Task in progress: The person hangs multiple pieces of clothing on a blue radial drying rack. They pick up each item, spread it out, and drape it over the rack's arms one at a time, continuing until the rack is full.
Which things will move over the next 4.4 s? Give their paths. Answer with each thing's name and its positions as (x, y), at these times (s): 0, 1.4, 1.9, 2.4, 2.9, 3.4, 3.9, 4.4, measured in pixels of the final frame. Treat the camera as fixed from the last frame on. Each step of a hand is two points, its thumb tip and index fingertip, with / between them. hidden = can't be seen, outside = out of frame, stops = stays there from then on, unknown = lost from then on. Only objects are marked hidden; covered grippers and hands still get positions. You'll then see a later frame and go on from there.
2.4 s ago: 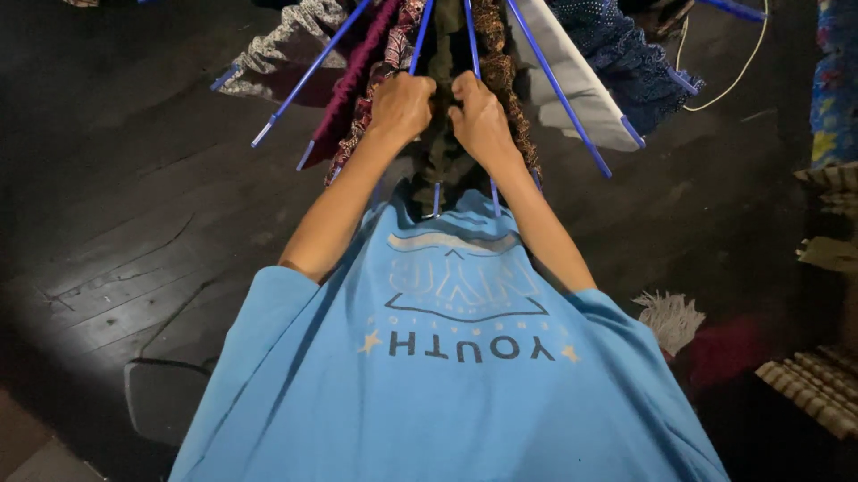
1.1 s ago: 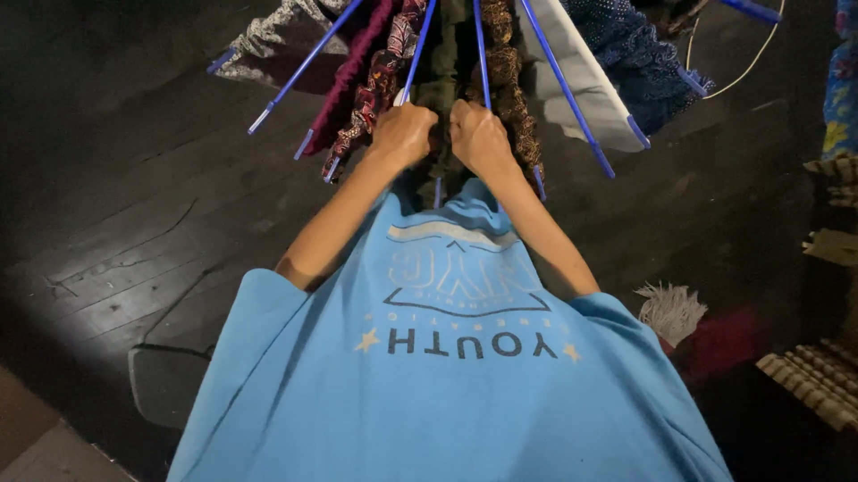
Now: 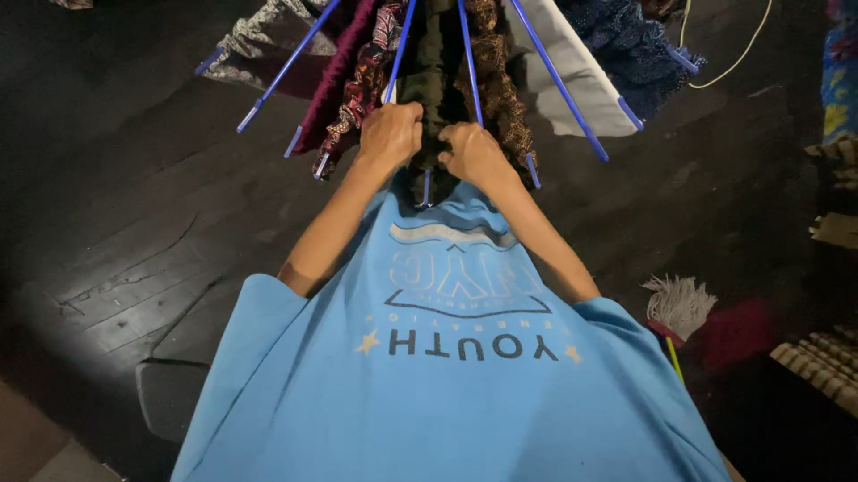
dark olive green garment: (430, 100) (415, 83) (369, 82) stops
navy polka-dot garment: (627, 47) (627, 47) (601, 31) (574, 10) (565, 43) (544, 46) (541, 35) (539, 32)
left hand: (416, 123)/(418, 125) (444, 127)/(431, 117) (569, 109)/(566, 102) (596, 69)/(590, 56) (578, 76)/(571, 38) (551, 100)/(548, 89) (556, 85)/(538, 80) (538, 31)/(523, 11)
right hand: (444, 148)/(442, 137) (553, 102)/(554, 97) (633, 75)/(641, 51) (611, 87)/(620, 64) (589, 95)/(594, 67) (581, 97)/(563, 85) (565, 102)/(553, 84) (556, 65)/(543, 31)

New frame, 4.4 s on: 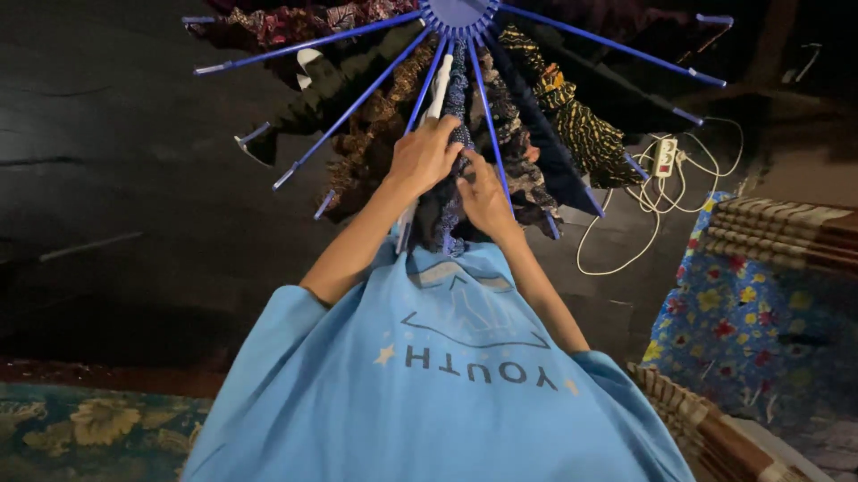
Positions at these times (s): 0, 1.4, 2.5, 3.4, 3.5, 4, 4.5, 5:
navy polka-dot garment: (456, 147) (449, 164) (448, 159) (456, 161) (457, 162) (452, 150) stops
left hand: (460, 147)/(458, 127) (456, 109)/(462, 96) (459, 64)/(459, 51) (463, 84)/(491, 61) (464, 79)/(491, 58) (509, 131)/(522, 122) (505, 158)/(522, 143) (531, 184)/(529, 183)
right hand: (461, 180)/(465, 150) (464, 130)/(462, 100) (452, 132)/(460, 100) (500, 145)/(494, 129) (540, 157)/(530, 140) (533, 205)/(535, 191) (539, 229)/(552, 198) (534, 227)/(547, 195)

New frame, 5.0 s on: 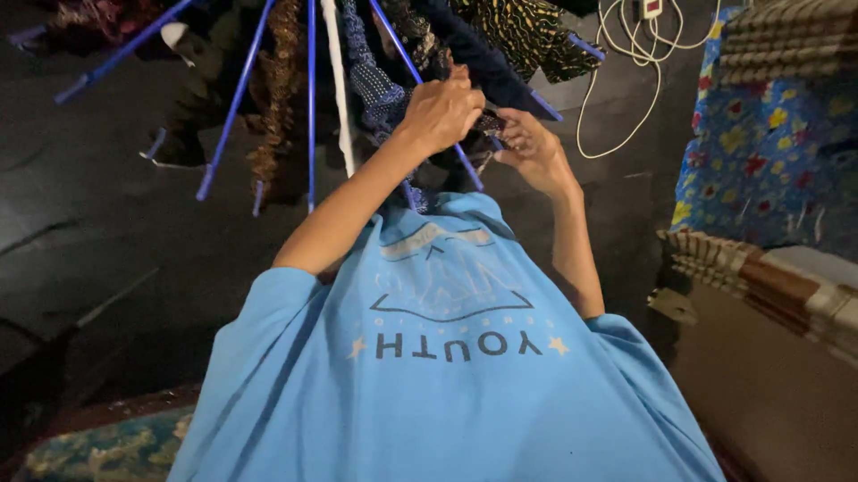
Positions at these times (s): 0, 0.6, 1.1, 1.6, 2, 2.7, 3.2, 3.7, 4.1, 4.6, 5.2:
dark floral garment: (453, 78) (472, 97) (474, 118) (450, 101) stops
black garment: outside outside outside outside outside outside (498, 6) (489, 14) (483, 15) stops
left hand: (478, 108)/(477, 108) (474, 117)/(474, 120) (471, 127)/(465, 122) (466, 84)/(482, 57) (476, 33)/(467, 3) (470, 41)/(478, 18) (496, 29)/outside (475, 17)/outside outside outside outside
right hand: (495, 156)/(498, 115) (496, 155)/(486, 111) (489, 154)/(482, 123) (542, 89)/(528, 81) (560, 63)/(556, 32) outside (535, 30)/(529, 5) (534, 42)/(521, 19) (531, 43)/(522, 21) (528, 43)/(518, 22) (523, 40)/(518, 23)

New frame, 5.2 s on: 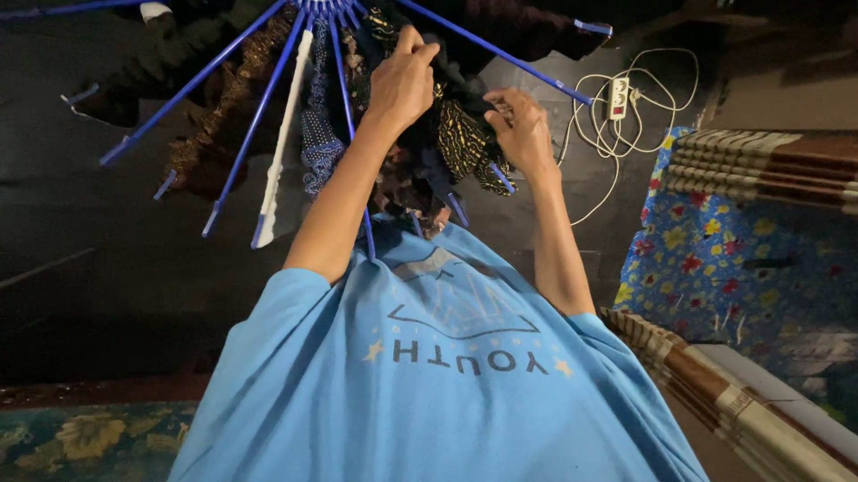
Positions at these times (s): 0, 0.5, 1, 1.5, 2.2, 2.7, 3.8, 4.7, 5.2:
black garment: (461, 86) (462, 84) (464, 82) (463, 85) (480, 103) (475, 98) (481, 104) (470, 94) (469, 91)
left hand: (431, 67)/(437, 53) (417, 65)/(434, 41) (396, 52)/(401, 57) (399, 48)/(416, 48) (452, 77)/(464, 73) (425, 50)/(431, 33) (484, 20)/(506, 1) (401, 102)/(405, 76) (361, 149)/(357, 129)
right hand: (488, 115)/(486, 100) (490, 111)/(485, 97) (497, 109)/(490, 96) (493, 113)/(488, 100) (509, 132)/(515, 124) stops

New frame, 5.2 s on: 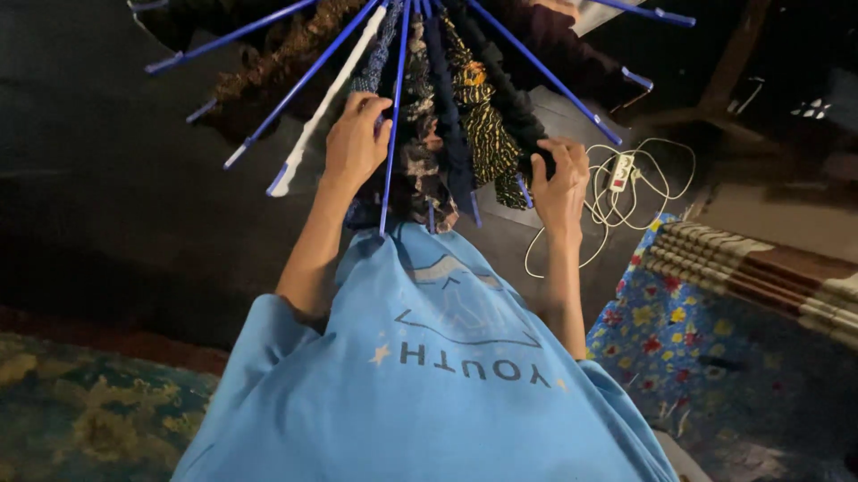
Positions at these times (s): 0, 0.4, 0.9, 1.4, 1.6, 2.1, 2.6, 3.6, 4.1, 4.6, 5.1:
brown patterned garment: (268, 70) (268, 70) (300, 73) (317, 81) (321, 76) (329, 70) (332, 67) (350, 65) (354, 61) (329, 75) (322, 93)
left hand: (390, 130)/(391, 110) (326, 151)/(324, 134) (305, 88)/(305, 78) (350, 61)/(339, 46) (343, 66)/(344, 49) (346, 50)/(349, 36) (329, 73)/(316, 39) (338, 57)/(359, 33) (345, 55)/(354, 28) (300, 93)/(296, 70) (286, 133)/(286, 103)
right hand: (534, 157)/(541, 144) (511, 160)/(503, 154) (389, 167)/(384, 158) (347, 186)/(359, 161) (356, 198)/(360, 162) (357, 213)/(363, 165) (360, 208)/(365, 167) (369, 213)/(369, 165) (370, 213)/(369, 164) (366, 211)/(365, 164) (364, 209)/(365, 161)

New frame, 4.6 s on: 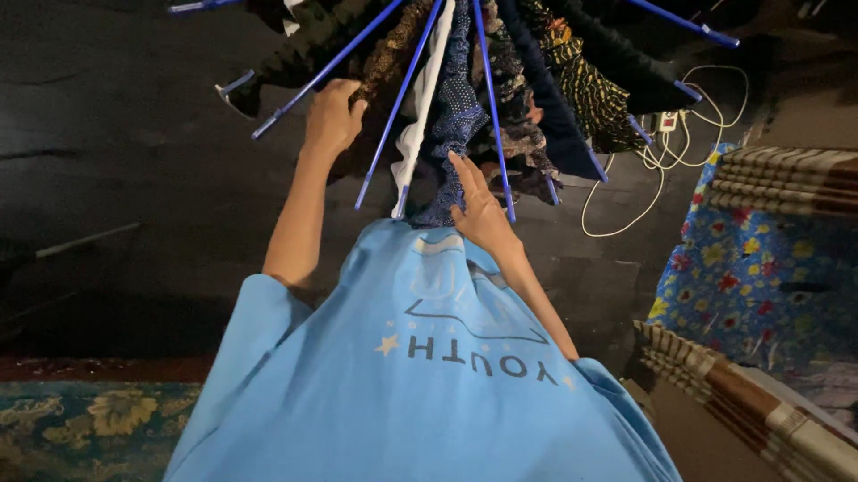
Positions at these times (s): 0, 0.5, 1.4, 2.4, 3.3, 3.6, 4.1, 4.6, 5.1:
brown patterned garment: (373, 78) (364, 99) (363, 111) (360, 115) (371, 101) (372, 106) (388, 115) (396, 124) (394, 132)
left hand: (363, 100)/(355, 79) (355, 144)/(350, 113) (359, 142)/(346, 112) (356, 199)/(338, 142) (355, 134)/(372, 101) (366, 133)/(377, 105) (390, 110)/(400, 95) (391, 98)/(410, 81) (400, 83)/(422, 60)
right hand: (454, 204)/(451, 157) (453, 202)/(451, 154) (464, 206)/(453, 154) (403, 190)/(397, 164) (379, 154)/(385, 116) (380, 158)/(387, 119) (402, 143)/(409, 99) (411, 127)/(423, 83) (417, 125)/(428, 81)

